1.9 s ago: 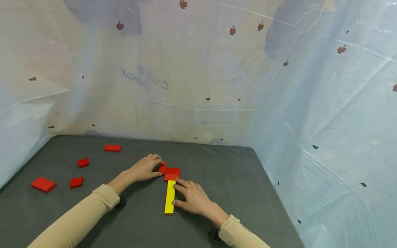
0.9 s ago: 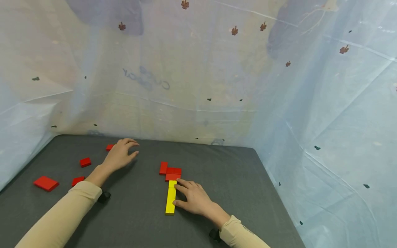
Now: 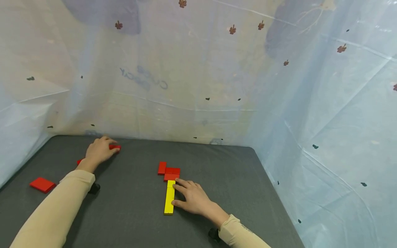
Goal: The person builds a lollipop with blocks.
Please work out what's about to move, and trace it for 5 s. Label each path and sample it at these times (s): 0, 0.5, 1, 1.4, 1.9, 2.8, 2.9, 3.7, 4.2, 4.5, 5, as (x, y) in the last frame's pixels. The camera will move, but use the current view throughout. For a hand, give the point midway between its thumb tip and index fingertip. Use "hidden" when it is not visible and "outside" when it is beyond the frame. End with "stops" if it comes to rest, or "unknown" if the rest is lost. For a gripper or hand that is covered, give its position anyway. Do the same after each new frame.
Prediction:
narrow red rectangular block: (114, 147) (114, 148) (112, 148) (112, 149) (120, 149) (160, 154) (165, 155) (182, 163) (184, 168) stops
left hand: (115, 147) (115, 149) (110, 149) (109, 150) (118, 149) (158, 156) (162, 157) (179, 166) (181, 169) stops

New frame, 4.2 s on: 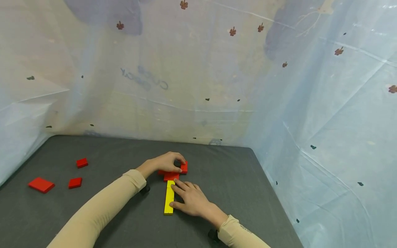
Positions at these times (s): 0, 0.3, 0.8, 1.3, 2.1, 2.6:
left hand: (181, 169) (181, 169) (182, 167) (182, 168) (175, 162) (147, 163)

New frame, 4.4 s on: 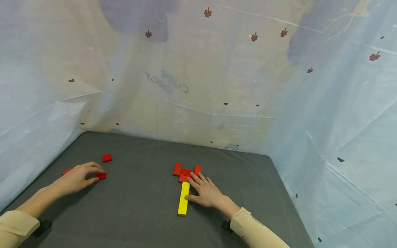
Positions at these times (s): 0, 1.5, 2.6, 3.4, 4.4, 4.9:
small red square block: (100, 176) (146, 162) (186, 163) (186, 166) stops
left hand: (98, 178) (143, 165) (184, 164) stops

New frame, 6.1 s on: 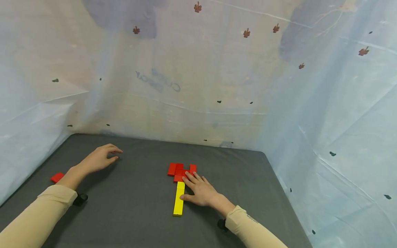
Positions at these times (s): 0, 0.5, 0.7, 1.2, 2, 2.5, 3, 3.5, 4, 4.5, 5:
small red square block: (99, 161) (99, 160) (99, 160) (99, 160) (123, 154) (148, 153) (169, 155) (184, 160) (187, 165) stops
left hand: (116, 156) (98, 159) (97, 160) (96, 161) (121, 155) (146, 154) (168, 156) (182, 160) (186, 165) stops

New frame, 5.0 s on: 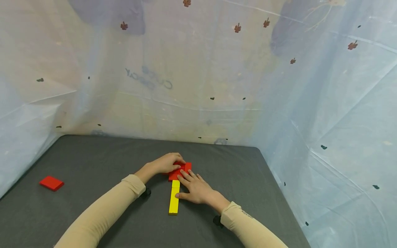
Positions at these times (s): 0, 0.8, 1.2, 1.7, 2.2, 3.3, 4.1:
wide red rectangular block: (51, 183) (51, 183) (51, 183) (51, 183) (51, 183) (50, 185) (65, 179)
left hand: (180, 167) (160, 159) (134, 157) (91, 161) (59, 174) (48, 183) (59, 179)

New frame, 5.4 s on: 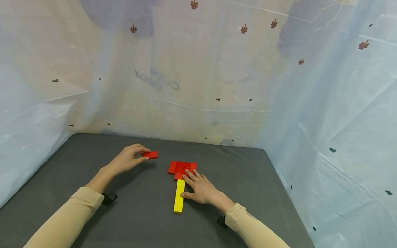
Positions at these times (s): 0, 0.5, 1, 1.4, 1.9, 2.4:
wide red rectangular block: (150, 155) (168, 153) (180, 154) (184, 157) (184, 158) hidden
left hand: (146, 156) (164, 154) (177, 155) (181, 157) (181, 158) unknown

